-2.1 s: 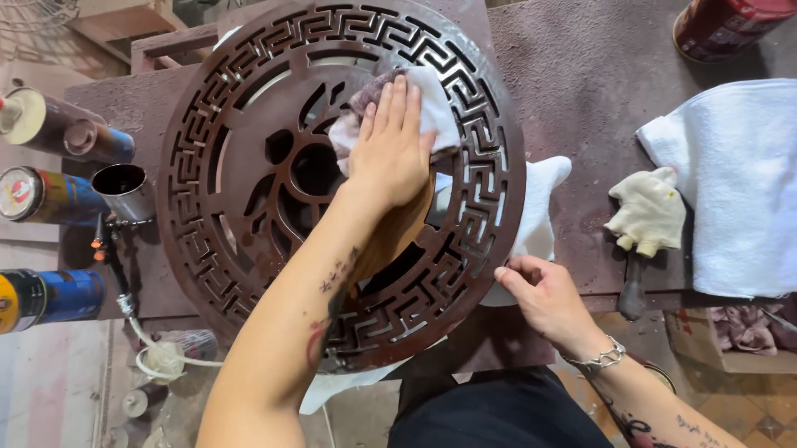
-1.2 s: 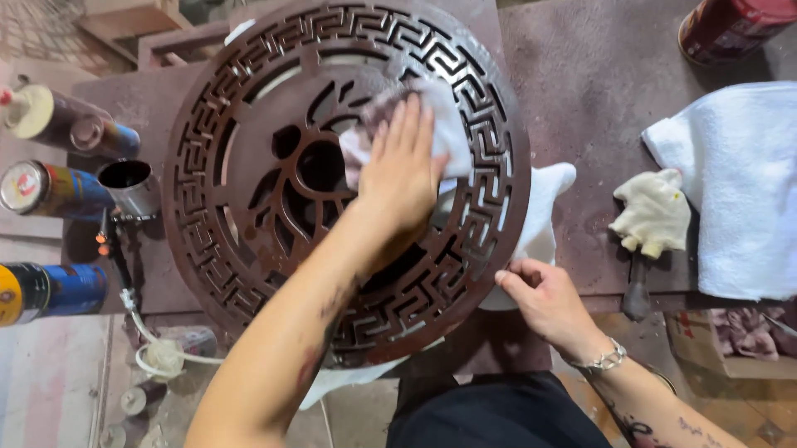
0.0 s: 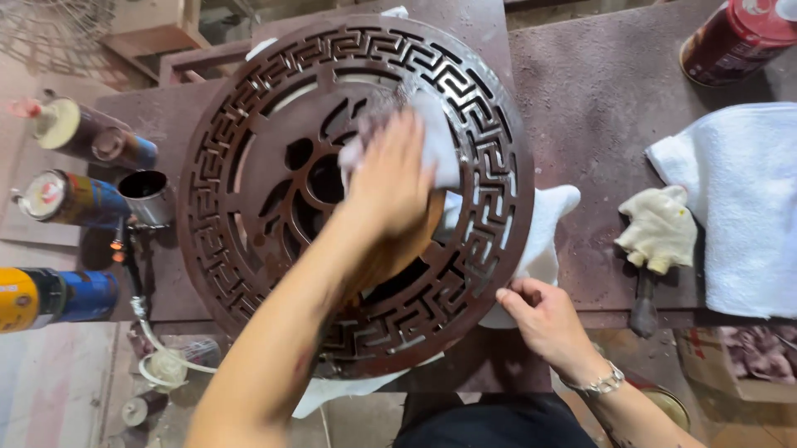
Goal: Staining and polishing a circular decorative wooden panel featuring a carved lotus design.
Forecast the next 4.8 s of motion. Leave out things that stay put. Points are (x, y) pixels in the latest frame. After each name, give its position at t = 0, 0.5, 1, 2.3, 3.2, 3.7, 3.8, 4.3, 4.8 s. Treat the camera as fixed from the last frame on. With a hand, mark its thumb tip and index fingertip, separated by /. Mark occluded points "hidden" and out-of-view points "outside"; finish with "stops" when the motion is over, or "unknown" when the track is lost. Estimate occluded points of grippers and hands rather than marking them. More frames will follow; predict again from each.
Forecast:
stained white wiping rag: (405, 137) (359, 279) (281, 315) (386, 353) (398, 230) (360, 272) (385, 208) (304, 279) (434, 209)
round carved lotus wooden panel: (356, 195) (356, 195) (356, 195) (356, 195) (356, 195) (356, 195) (356, 195) (356, 195) (392, 167)
white padding towel: (545, 234) (545, 234) (545, 234) (545, 234) (545, 234) (545, 234) (545, 234) (545, 234) (551, 288)
left hand: (433, 163)/(417, 122) (368, 325)/(384, 286) (240, 339)/(242, 329) (350, 416)/(343, 351) (240, 411)/(242, 392) (219, 424)/(223, 407) (218, 428)/(222, 411) (225, 434)/(230, 416) (232, 378)/(240, 357)
right hand: (505, 294)/(505, 310) (507, 290)/(513, 306) (523, 295)/(520, 304) (419, 328)/(403, 306) (411, 241)/(398, 239) (382, 296)/(349, 283) (393, 239)/(376, 232) (318, 292)/(304, 278) (444, 219)/(427, 204)

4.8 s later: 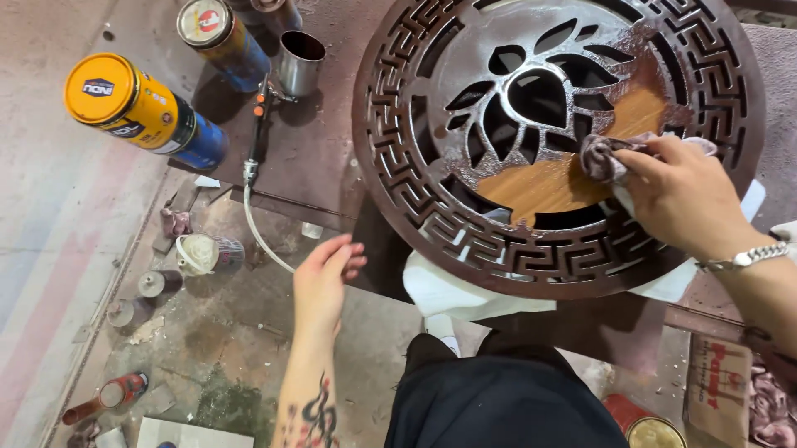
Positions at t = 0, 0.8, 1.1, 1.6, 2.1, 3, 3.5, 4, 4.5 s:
stained white wiping rag: (623, 162) (650, 99) (530, 176) (575, 144) (581, 149) (572, 177) (580, 163) (579, 195) (578, 188)
square brown support board: (604, 330) (461, 314) (467, 295) (460, 233) (460, 233) (479, 296) (492, 309) (497, 310) (501, 306)
white padding towel: (673, 281) (555, 326) (577, 332) stops
left hand: (344, 255)/(349, 239) (326, 240)/(332, 229) (327, 199)/(338, 192) (309, 184)/(319, 181) (311, 187)/(320, 183) (435, 297)/(434, 298) (442, 299)/(443, 301) (445, 303)/(446, 304) (449, 305)/(445, 309)
right hand: (629, 174)/(617, 154) (665, 116)/(652, 100) (538, 197)/(532, 176) (575, 162)/(578, 147) (579, 172)/(579, 142) (585, 196)/(574, 174) (593, 175)/(583, 167) (594, 202)/(588, 191) (593, 201)/(581, 185)

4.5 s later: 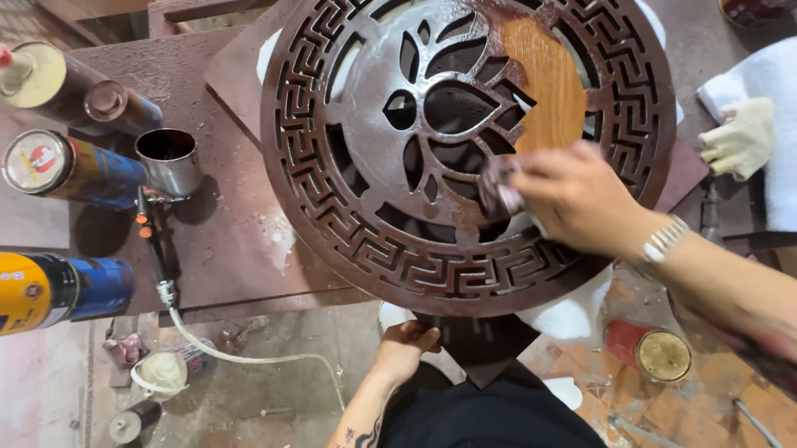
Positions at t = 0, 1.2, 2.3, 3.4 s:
stained white wiping rag: (504, 187) (494, 171) (482, 166) (480, 203)
square brown support board: (483, 345) (519, 346) (527, 337) (529, 336)
left hand: (432, 336)/(430, 342) (473, 333)/(472, 343) (484, 320)/(479, 326) (476, 325)/(475, 335)
right hand: (524, 194)/(506, 183) (514, 190)/(512, 180) (491, 189)/(489, 173) (486, 198)/(478, 187)

